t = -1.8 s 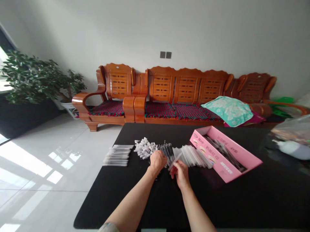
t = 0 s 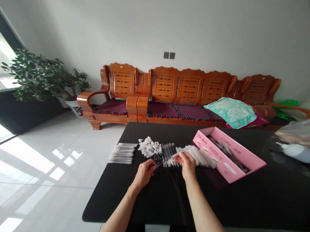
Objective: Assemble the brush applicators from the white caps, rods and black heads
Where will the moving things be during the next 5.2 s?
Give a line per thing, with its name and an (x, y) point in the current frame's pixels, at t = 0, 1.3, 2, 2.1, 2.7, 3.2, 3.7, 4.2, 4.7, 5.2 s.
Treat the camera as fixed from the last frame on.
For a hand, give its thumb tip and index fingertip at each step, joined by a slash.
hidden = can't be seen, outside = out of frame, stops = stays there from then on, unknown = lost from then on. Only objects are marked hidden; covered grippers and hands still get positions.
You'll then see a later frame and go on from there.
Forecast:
translucent plastic barrel: (181, 152) (172, 161) (171, 162) (171, 162) (171, 162) (172, 162) (168, 154) stops
left hand: (154, 167)/(156, 169) (144, 156)/(146, 156) (147, 155)/(148, 155) (147, 155)/(148, 155) (146, 158)/(147, 158) (146, 154)/(146, 156) (155, 158)/(155, 158) stops
right hand: (179, 152)/(180, 155) (171, 162)/(170, 163) (171, 163)/(170, 164) (171, 163)/(170, 165) (171, 163)/(170, 165) (172, 162)/(171, 163) (167, 154)/(168, 155) stops

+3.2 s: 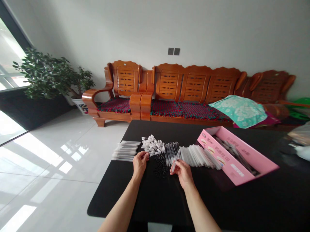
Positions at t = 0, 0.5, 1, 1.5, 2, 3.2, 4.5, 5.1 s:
translucent plastic barrel: (176, 160) (172, 153) stops
left hand: (150, 152)/(150, 154) (159, 157)/(158, 157) (160, 157)/(160, 158) (161, 156)/(160, 157) (161, 156)/(160, 157) (163, 159)/(162, 156) (164, 158)/(162, 158) (163, 157)/(161, 163)
right hand: (175, 161)/(174, 162) (171, 153)/(172, 154) stops

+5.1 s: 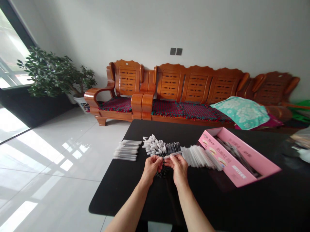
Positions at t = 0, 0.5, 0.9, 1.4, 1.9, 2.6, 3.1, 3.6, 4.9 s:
translucent plastic barrel: (173, 155) (172, 155) (173, 154) (173, 154) (173, 154) (172, 156) (174, 156) (172, 161) (160, 160)
left hand: (164, 157)/(162, 163) (162, 155)/(162, 164) (162, 155)/(163, 163) (164, 157)/(162, 164) (166, 159)/(163, 161) (165, 160)/(162, 164) (157, 155)/(156, 155) (147, 154)/(149, 154) (154, 153)/(155, 151)
right hand: (171, 155)/(171, 156) (170, 155)/(171, 156) (171, 155)/(172, 156) (171, 155)/(171, 155) (170, 155)/(171, 156) (169, 156)/(170, 157) (171, 158)/(171, 160) (171, 162)/(171, 164) (166, 164)/(164, 168)

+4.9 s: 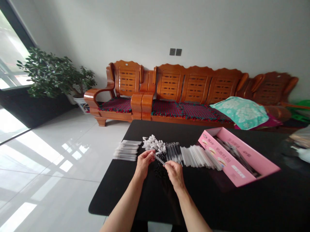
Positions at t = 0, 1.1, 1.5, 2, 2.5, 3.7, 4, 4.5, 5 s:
translucent plastic barrel: (160, 160) (158, 161) (127, 144) (127, 145) (128, 145) hidden hidden hidden hidden
white cap: (153, 154) (148, 154) (118, 143) hidden hidden hidden hidden hidden hidden
left hand: (154, 153)/(155, 151) (147, 150)/(147, 150) (117, 140)/(118, 141) (119, 143)/(118, 144) (119, 144)/(118, 145) (175, 155)/(170, 154) (171, 155)/(169, 155) (168, 153)/(168, 159) (163, 160)/(164, 163)
right hand: (166, 164)/(164, 168) (165, 159)/(163, 165) (174, 161)/(173, 165) (178, 161)/(177, 164) (184, 160)/(185, 160) (183, 163)/(182, 165) (183, 163)/(182, 165) (183, 163)/(183, 164) (182, 158)/(181, 159)

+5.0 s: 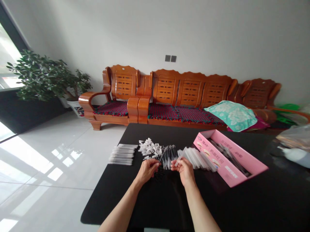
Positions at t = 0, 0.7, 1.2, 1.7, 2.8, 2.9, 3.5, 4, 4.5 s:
translucent plastic barrel: (180, 159) (179, 154) (174, 158) (175, 161) (172, 155) (171, 155) (169, 156) stops
thin dark rod: (164, 157) (165, 164) (164, 166) hidden hidden hidden hidden hidden hidden
left hand: (159, 163)/(161, 166) (159, 171)/(162, 172) (160, 169)/(162, 170) (152, 157)/(154, 152) (157, 161)/(156, 160) (157, 162)/(157, 161) (159, 162)/(158, 162) (162, 163)/(158, 160) (161, 162)/(159, 165)
right hand: (178, 161)/(177, 161) (175, 155)/(176, 158) (174, 157)/(174, 160) (173, 162)/(172, 164) (167, 157)/(167, 159) (165, 157)/(165, 158) (164, 158)/(163, 160) stops

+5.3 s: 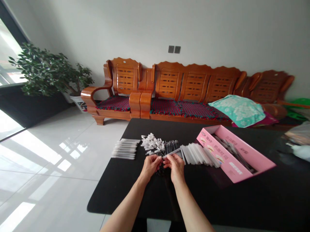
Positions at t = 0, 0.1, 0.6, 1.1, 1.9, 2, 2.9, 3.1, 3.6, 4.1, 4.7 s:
translucent plastic barrel: (172, 153) (172, 153) (172, 153) (172, 152) (175, 158) (174, 157) (158, 160) (157, 160) (158, 160) (159, 161) (126, 143)
white cap: hidden hidden hidden hidden hidden hidden (147, 151) (148, 151) (152, 153) (154, 155) (117, 142)
left hand: (163, 156)/(161, 163) (165, 158)/(162, 160) (164, 159)/(161, 155) (161, 155)/(161, 158) (146, 151)/(148, 150) (146, 151)/(148, 150) (148, 149)/(148, 149) (150, 149)/(149, 150) (154, 151)/(153, 152) (155, 150)/(154, 152) (115, 139)/(114, 140)
right hand: (167, 154)/(167, 157) (167, 154)/(167, 157) (167, 154)/(167, 157) (167, 154)/(167, 156) (172, 159)/(171, 160) (172, 160)/(172, 162) (164, 165)/(163, 168) (164, 165)/(162, 169) (161, 164)/(161, 168) (162, 160)/(160, 168) (171, 160)/(169, 164)

